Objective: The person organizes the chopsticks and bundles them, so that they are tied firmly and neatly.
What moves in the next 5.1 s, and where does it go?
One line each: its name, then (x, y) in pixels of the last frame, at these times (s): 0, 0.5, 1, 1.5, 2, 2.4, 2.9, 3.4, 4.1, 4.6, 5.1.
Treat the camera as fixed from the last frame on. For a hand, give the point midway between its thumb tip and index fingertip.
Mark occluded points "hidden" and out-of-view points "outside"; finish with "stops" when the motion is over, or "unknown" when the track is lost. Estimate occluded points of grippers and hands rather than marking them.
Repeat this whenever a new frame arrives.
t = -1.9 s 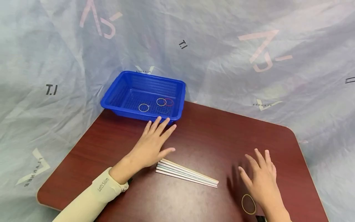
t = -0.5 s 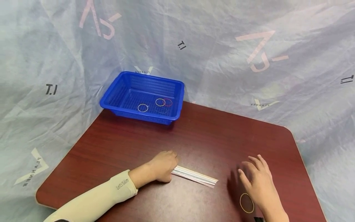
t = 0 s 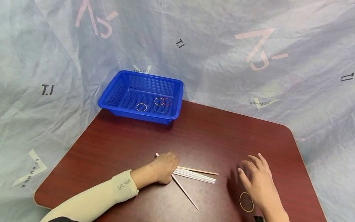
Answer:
bundle of white chopsticks: (185, 173) (185, 174) (187, 164) (193, 161) (195, 159) (193, 161) (192, 160) (192, 158) (191, 159) (192, 160) (186, 158)
left hand: (172, 170) (174, 166) (175, 161) (181, 158) (185, 158) (186, 162) (188, 162) (188, 160) (188, 160) (187, 161) (182, 159)
right hand: (241, 167) (241, 167) (239, 160) (245, 151) (239, 149) (231, 149) (229, 148) (231, 145) (231, 145) (232, 148) (249, 183)

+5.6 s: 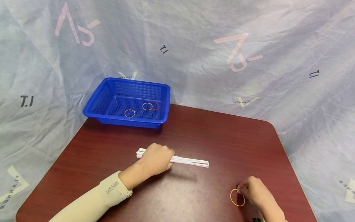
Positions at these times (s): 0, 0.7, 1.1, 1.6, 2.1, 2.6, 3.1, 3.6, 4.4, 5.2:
bundle of white chopsticks: (172, 158) (174, 160) (176, 159) (176, 159) (175, 156) (175, 153) (175, 152) (173, 151) (176, 155) (179, 156)
yellow rubber band: (237, 197) (225, 169) (217, 156) (206, 157) (207, 161) (203, 160) (205, 164) (201, 160) (207, 167) (213, 168)
left hand: (169, 161) (171, 162) (172, 162) (172, 161) (172, 158) (172, 156) (173, 154) (173, 153) (175, 155) (175, 156)
right hand: (239, 192) (231, 165) (215, 159) (212, 162) (208, 167) (205, 171) (207, 167) (198, 176) (210, 163) (213, 158)

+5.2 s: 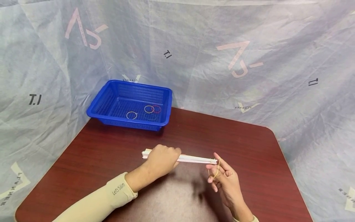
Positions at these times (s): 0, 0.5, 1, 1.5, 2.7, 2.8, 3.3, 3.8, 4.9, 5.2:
yellow rubber band: (215, 168) (209, 173) (206, 164) (205, 161) (204, 163) (203, 163) (203, 167) (207, 171) (212, 175) (208, 175)
right hand: (214, 161) (204, 173) (210, 172) (206, 169) (200, 173) (199, 175) (196, 183) (201, 171) (207, 167) (203, 171)

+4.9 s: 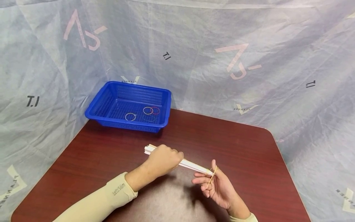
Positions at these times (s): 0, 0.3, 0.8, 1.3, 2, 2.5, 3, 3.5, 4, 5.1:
bundle of white chopsticks: (180, 162) (180, 162) (180, 161) (178, 157) (176, 155) (177, 159) (176, 158) (175, 157) (176, 158) (181, 163)
yellow rubber band: (211, 176) (207, 177) (206, 175) (206, 166) (204, 162) (206, 164) (205, 165) (204, 165) (209, 170) (209, 175)
right hand: (206, 169) (202, 172) (206, 177) (207, 175) (202, 168) (201, 172) (199, 177) (200, 173) (208, 170) (207, 175)

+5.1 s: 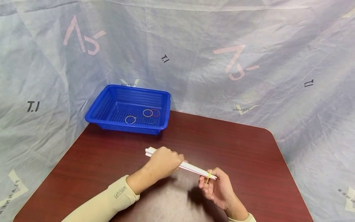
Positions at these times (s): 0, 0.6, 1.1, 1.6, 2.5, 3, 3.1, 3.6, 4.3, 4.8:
bundle of white chopsticks: (181, 165) (178, 158) (177, 157) (174, 154) (178, 162) (177, 160) (178, 160) (185, 164) (185, 161) (187, 160)
yellow rubber band: (209, 176) (206, 166) (205, 164) (203, 155) (208, 168) (207, 167) (208, 167) (208, 172) (211, 168) (213, 166)
left hand: (181, 162) (176, 157) (175, 156) (174, 153) (176, 161) (177, 159) (177, 158) (185, 163) (179, 160) (171, 156)
right hand: (207, 176) (201, 174) (201, 178) (199, 184) (207, 170) (209, 170) (208, 170) (201, 171) (210, 169) (217, 169)

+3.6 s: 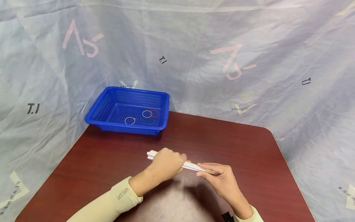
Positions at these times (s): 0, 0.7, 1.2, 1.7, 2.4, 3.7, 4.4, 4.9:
yellow rubber band: (206, 171) (209, 167) (211, 165) (212, 167) (212, 166) (205, 167) (201, 170) (201, 166)
left hand: (183, 162) (177, 159) (169, 156) (174, 156) (176, 158) (171, 160) stops
right hand: (199, 170) (208, 168) (215, 168) (211, 170) (207, 167) (202, 170) (197, 172) (201, 172)

